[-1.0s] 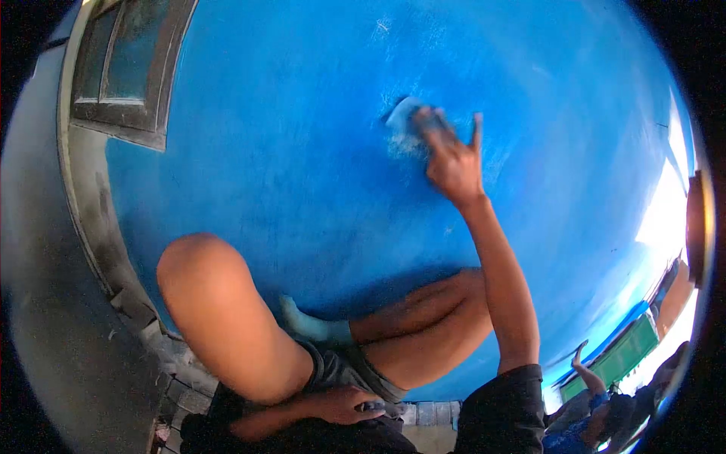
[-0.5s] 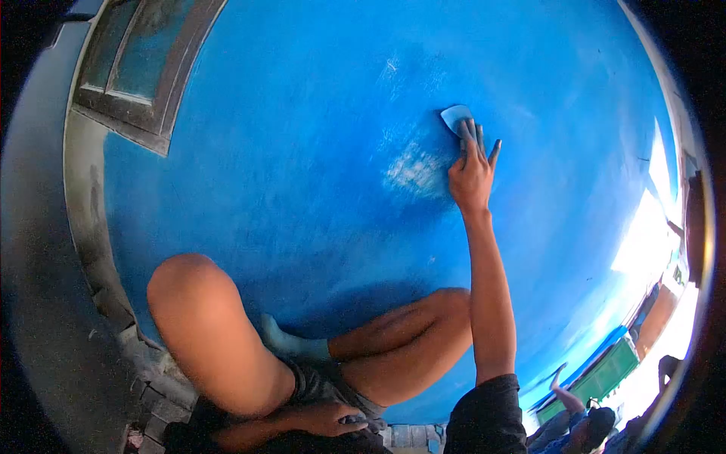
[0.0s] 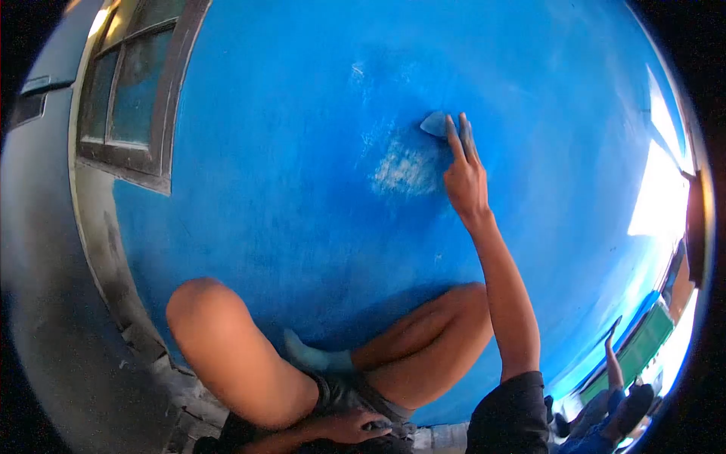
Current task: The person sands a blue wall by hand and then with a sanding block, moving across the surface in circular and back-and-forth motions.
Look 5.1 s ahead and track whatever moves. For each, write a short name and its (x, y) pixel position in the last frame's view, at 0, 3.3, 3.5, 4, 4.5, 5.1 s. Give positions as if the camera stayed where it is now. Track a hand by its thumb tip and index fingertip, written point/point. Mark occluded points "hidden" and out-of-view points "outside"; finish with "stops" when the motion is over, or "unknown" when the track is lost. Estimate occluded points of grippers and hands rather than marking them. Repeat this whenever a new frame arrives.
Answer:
small blue-grey sandpaper piece: (438, 126) hidden (418, 116) (413, 145) (456, 122) (455, 125)

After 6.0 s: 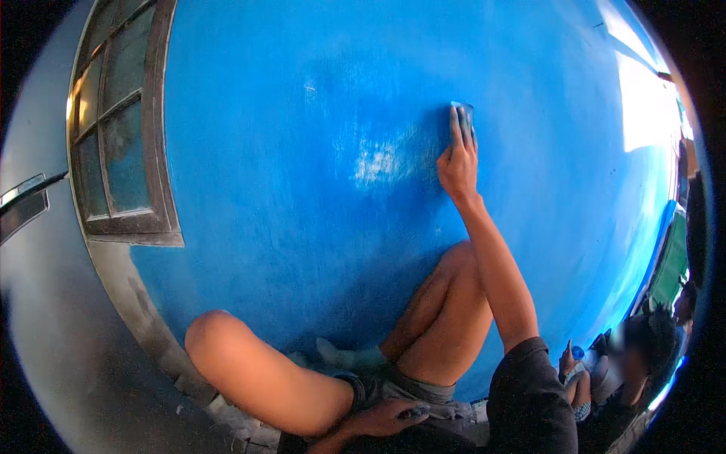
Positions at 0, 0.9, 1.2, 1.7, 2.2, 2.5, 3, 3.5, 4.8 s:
small blue-grey sandpaper piece: (463, 115) (455, 107) (453, 112) (418, 119) (363, 170) (362, 166) (440, 90) (536, 123) (372, 118)
left hand: (424, 418)/(423, 405) (436, 409)/(435, 402) (430, 413)/(430, 404) (426, 416)/(425, 404) (435, 408)/(435, 399) (429, 412)/(429, 401) stops
right hand: (453, 147)/(455, 107) (446, 127)/(446, 100) (444, 138)/(445, 106) (418, 149)/(411, 117) (377, 204)/(355, 179) (379, 196)/(355, 172) (443, 120)/(434, 87) (521, 130)/(534, 112) (398, 149)/(366, 119)

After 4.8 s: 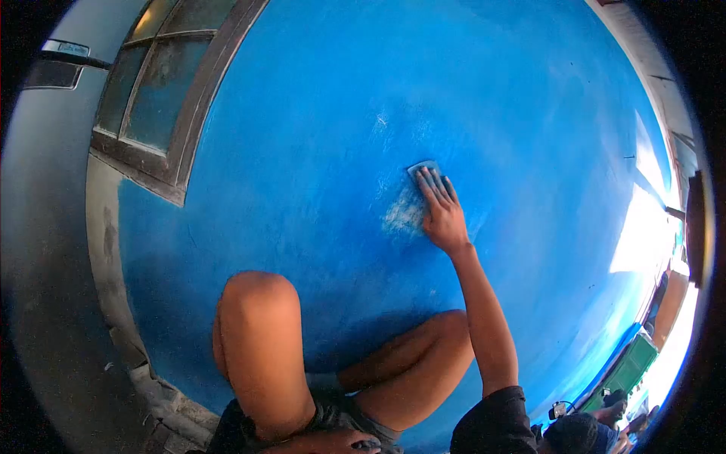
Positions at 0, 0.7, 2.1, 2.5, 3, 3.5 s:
small blue-grey sandpaper piece: (424, 174) (531, 214) (492, 179) (535, 245) (488, 169) (457, 186)
left hand: (381, 453)/(381, 442) outside/(379, 441) outside/(378, 445) outside/(377, 447) (384, 449)/(384, 440) (382, 449)/(383, 441)
right hand: (433, 210)/(420, 173) (518, 230)/(529, 203) (485, 207)/(487, 172) (521, 236)/(543, 232) (470, 193)/(480, 160) (470, 223)/(455, 189)

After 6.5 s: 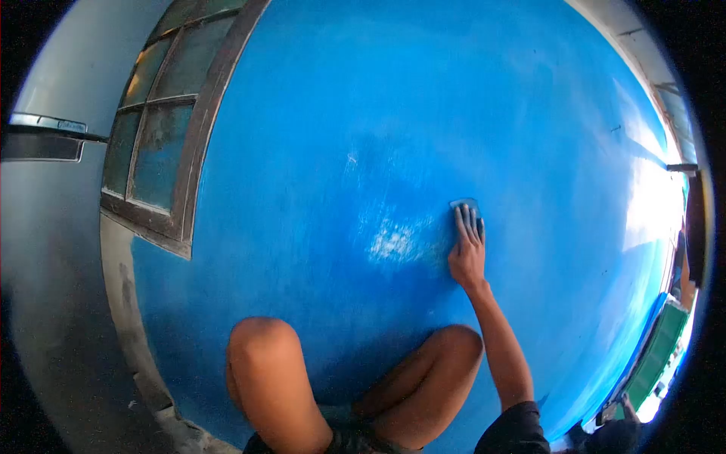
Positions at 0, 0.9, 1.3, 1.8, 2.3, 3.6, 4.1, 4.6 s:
small blue-grey sandpaper piece: (465, 211) (503, 245) (501, 223) (484, 228) (483, 199) (447, 276) (437, 274) (418, 264)
right hand: (461, 244)/(459, 208) (498, 278)/(499, 242) (494, 254)/(497, 220) (479, 256)/(479, 223) (483, 227)/(485, 194) (425, 301)/(444, 271) (421, 299)/(432, 268) (399, 294)/(410, 260)

